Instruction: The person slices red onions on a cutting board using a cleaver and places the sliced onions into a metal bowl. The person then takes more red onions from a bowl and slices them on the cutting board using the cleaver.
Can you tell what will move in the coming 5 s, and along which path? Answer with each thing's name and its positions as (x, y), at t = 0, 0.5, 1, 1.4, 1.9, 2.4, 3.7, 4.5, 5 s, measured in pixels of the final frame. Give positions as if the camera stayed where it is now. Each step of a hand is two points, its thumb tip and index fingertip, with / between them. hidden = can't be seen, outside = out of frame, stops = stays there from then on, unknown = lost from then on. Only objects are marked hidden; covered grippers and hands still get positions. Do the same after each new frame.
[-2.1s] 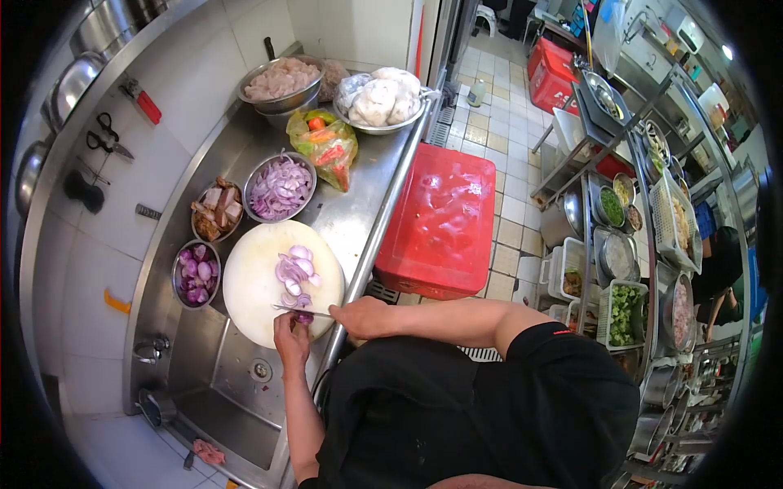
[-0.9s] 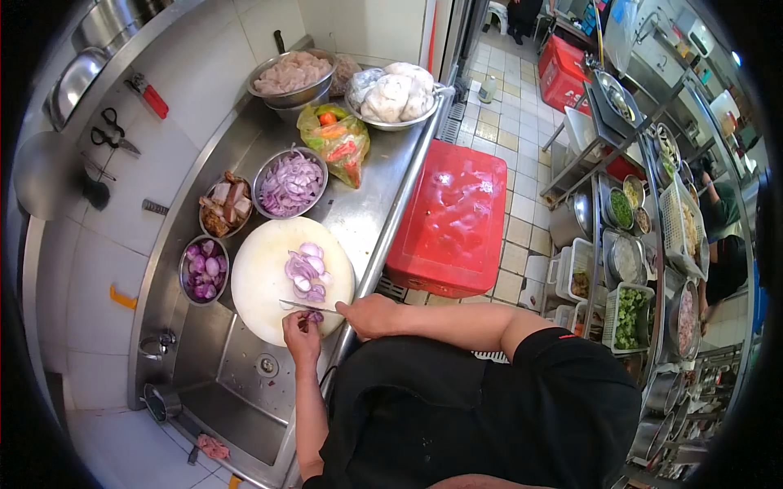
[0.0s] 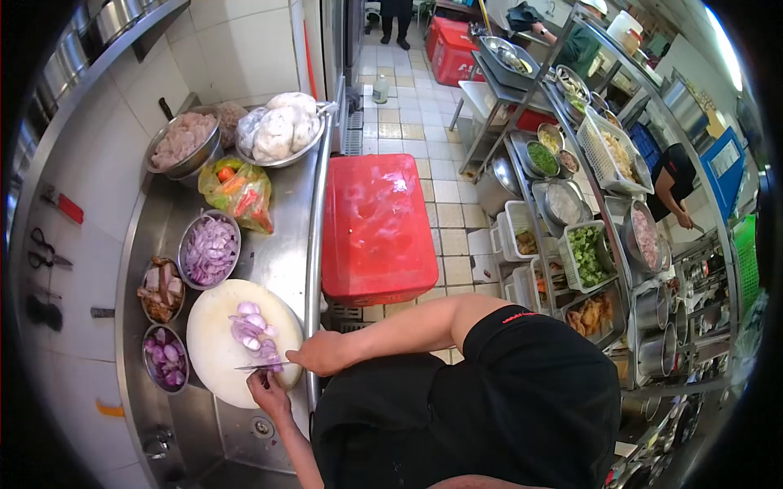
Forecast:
steel cleaver: (266, 364) (264, 367) (263, 365) (267, 367) (264, 368) (261, 368) (268, 315) (256, 344) (266, 369)
peeled red onion piece: hidden hidden hidden hidden hidden hidden hidden (231, 379) (246, 388)
left hand: (268, 371)/(264, 369) (267, 371)/(264, 369) (268, 371)/(266, 369) (268, 372)/(266, 370) (269, 372)/(266, 369) (268, 371)/(266, 369) (248, 346)/(238, 340) (223, 373)/(224, 365) (251, 385)/(240, 377)
right hand: (314, 362)/(304, 353) (313, 361)/(301, 352) (304, 358)/(296, 352) (314, 366)/(301, 354) (310, 363)/(303, 355) (307, 364)/(296, 355) (297, 318)/(299, 309) (281, 334)/(279, 329) (290, 359)/(288, 355)

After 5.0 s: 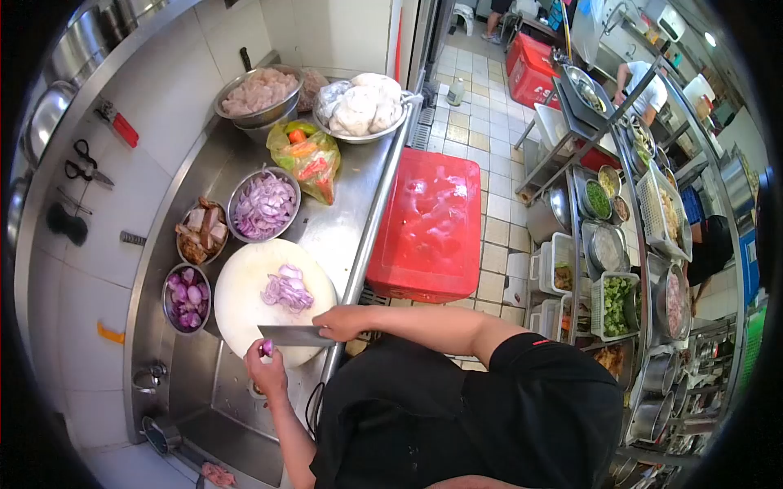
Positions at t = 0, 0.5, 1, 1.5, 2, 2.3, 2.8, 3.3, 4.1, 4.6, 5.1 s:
peeled red onion piece: (267, 348) (292, 342) stops
left hand: (272, 347)/(264, 337) (296, 344)/(286, 336) (296, 337)/(287, 328) (296, 336)/(287, 330) (296, 336)/(287, 331) (294, 336)/(286, 331) stops
right hand: (322, 332)/(320, 327) (335, 327)/(335, 321) (338, 332)/(334, 324) (339, 331)/(332, 323) (337, 328)/(332, 322) (340, 331)/(334, 324) (337, 328)/(333, 322) (332, 326)/(333, 318) (338, 327)/(334, 321) (336, 330)/(333, 322) (332, 331)/(331, 323)

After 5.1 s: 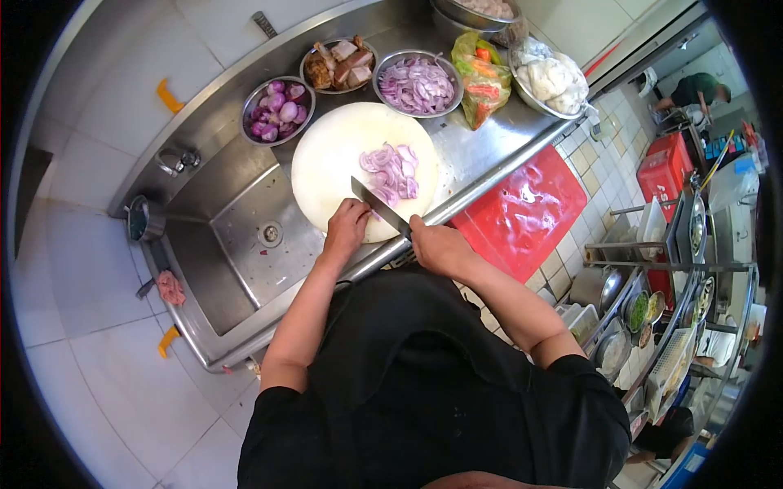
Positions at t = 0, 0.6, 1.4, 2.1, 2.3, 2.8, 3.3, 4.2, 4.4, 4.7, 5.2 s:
steel cleaver: (382, 208) (377, 204) (423, 213) (426, 176) (440, 195) (392, 193) (431, 98) (488, 92) (491, 117) (440, 158) (418, 220)
pile of red onion slices: (390, 172) (390, 172) (396, 165) (397, 184) (399, 191) (379, 177) (412, 83) (418, 86) stops
peeled red onion piece: hidden hidden hidden hidden hidden hidden hidden hidden hidden (289, 109) (352, 144)
left hand: (367, 210)/(368, 204) (371, 210)/(370, 204) (400, 174)/(372, 143) (389, 152)/(375, 132) (410, 184)/(401, 163) (393, 176)/(382, 158) (423, 80)/(416, 65) (399, 60)/(390, 40) (298, 84)/(277, 79) (304, 101)/(302, 82) (361, 147)/(360, 131)
right hand: (418, 236)/(421, 228) (409, 226)/(413, 220) (459, 238)/(462, 220) (448, 208)/(448, 194) (457, 223)/(455, 217) (408, 214)/(408, 215) (438, 111)/(435, 113) (502, 115)/(499, 116) (504, 142)/(501, 142) (452, 187)/(451, 179) (423, 254)/(427, 245)

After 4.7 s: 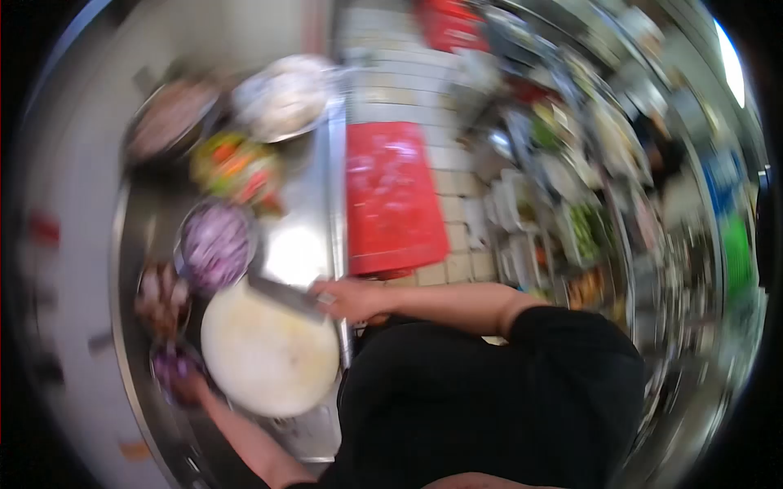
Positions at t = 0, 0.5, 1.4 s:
steel cleaver: (288, 296) (332, 349) (313, 363)
peeled red onion piece: (182, 372) (237, 342) (300, 363)
left hand: (180, 355)/(163, 346) (243, 338)/(228, 327) (307, 366)/(288, 359)
right hand: (320, 305)/(312, 295) (364, 359)/(358, 346) (360, 363)/(356, 353)

